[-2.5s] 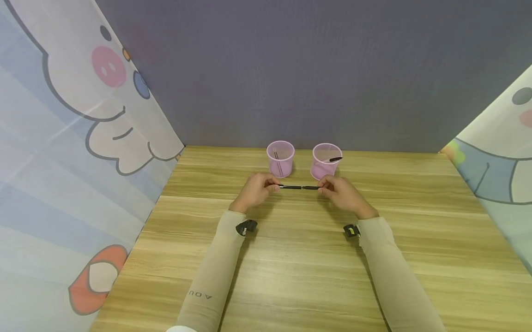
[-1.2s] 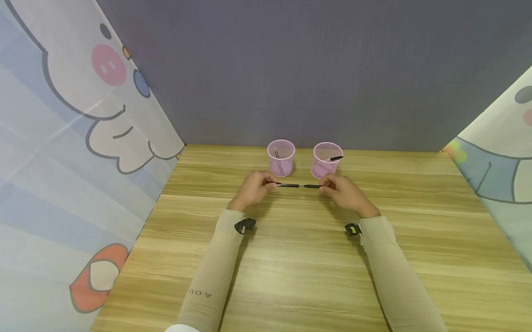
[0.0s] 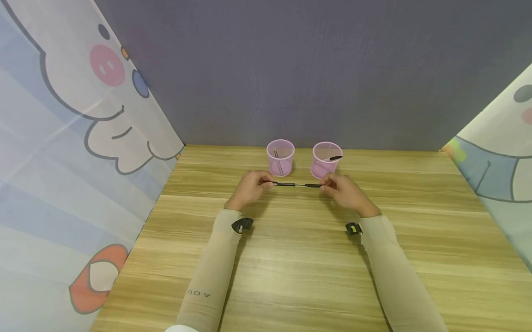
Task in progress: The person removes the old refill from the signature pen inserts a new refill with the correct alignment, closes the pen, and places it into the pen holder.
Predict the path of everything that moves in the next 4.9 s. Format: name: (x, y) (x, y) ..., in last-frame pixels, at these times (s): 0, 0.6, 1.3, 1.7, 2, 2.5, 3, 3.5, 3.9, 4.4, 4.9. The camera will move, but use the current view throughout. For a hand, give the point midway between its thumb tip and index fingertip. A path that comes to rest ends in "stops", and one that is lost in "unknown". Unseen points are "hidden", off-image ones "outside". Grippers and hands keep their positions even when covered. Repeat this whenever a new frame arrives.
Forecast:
black pen barrel with clip: (278, 184) (277, 184) (275, 183) (275, 183) (274, 183) (272, 183) (272, 183) (274, 186) (280, 192) (281, 199) (280, 199)
left hand: (273, 185) (271, 185) (269, 184) (269, 184) (268, 184) (267, 183) (266, 183) (267, 187) (273, 194) (275, 200) (274, 202)

